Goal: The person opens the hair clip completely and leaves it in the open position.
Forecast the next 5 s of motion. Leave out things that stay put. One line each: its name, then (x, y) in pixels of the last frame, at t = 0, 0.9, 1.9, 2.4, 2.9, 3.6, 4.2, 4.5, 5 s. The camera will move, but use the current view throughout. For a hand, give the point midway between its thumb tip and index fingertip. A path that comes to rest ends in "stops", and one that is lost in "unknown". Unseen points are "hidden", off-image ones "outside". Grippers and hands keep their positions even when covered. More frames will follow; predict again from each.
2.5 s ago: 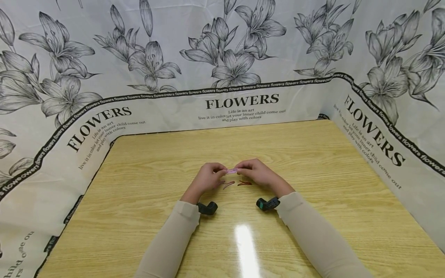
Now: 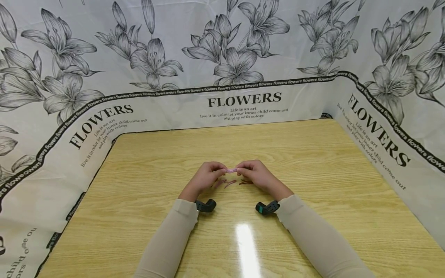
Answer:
pale pink hair clip: (232, 171) (232, 173) (229, 182) (229, 185) (229, 187) stops
left hand: (234, 170) (235, 174) (231, 182) (231, 187) (228, 189) (228, 189) (228, 189) (229, 187) (231, 178)
right hand: (242, 170) (242, 172) (240, 181) (240, 184) (240, 185) (240, 186) (239, 186) (239, 185) (239, 180)

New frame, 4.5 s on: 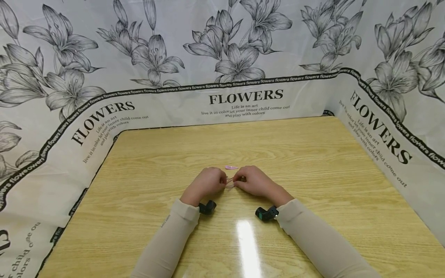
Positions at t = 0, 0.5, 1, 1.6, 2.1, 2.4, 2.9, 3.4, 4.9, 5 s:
lilac-pink hair clip: (232, 168) (232, 168) (232, 168) (231, 167) (231, 167) (232, 167) (231, 168) (232, 167) (232, 159) (232, 159)
left hand: (230, 184) (232, 175) (232, 168) (234, 164) (234, 164) (234, 165) (233, 166) (234, 168) (235, 159) (235, 159)
right hand: (240, 182) (240, 177) (241, 171) (243, 167) (243, 166) (243, 167) (243, 167) (244, 167) (244, 160) (244, 159)

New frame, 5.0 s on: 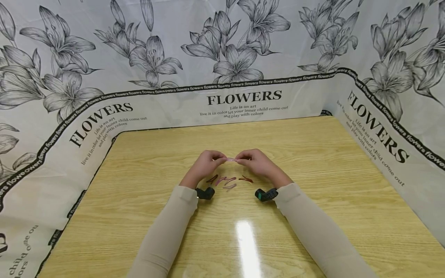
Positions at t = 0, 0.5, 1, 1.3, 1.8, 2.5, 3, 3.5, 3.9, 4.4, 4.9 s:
lilac-pink hair clip: (231, 159) (231, 161) (231, 162) (231, 162) (231, 163) (231, 163) (231, 164) (231, 164) (232, 165) (232, 167) (233, 169)
left hand: (234, 159) (234, 161) (233, 162) (233, 162) (233, 163) (233, 163) (233, 164) (234, 165) (234, 167) stops

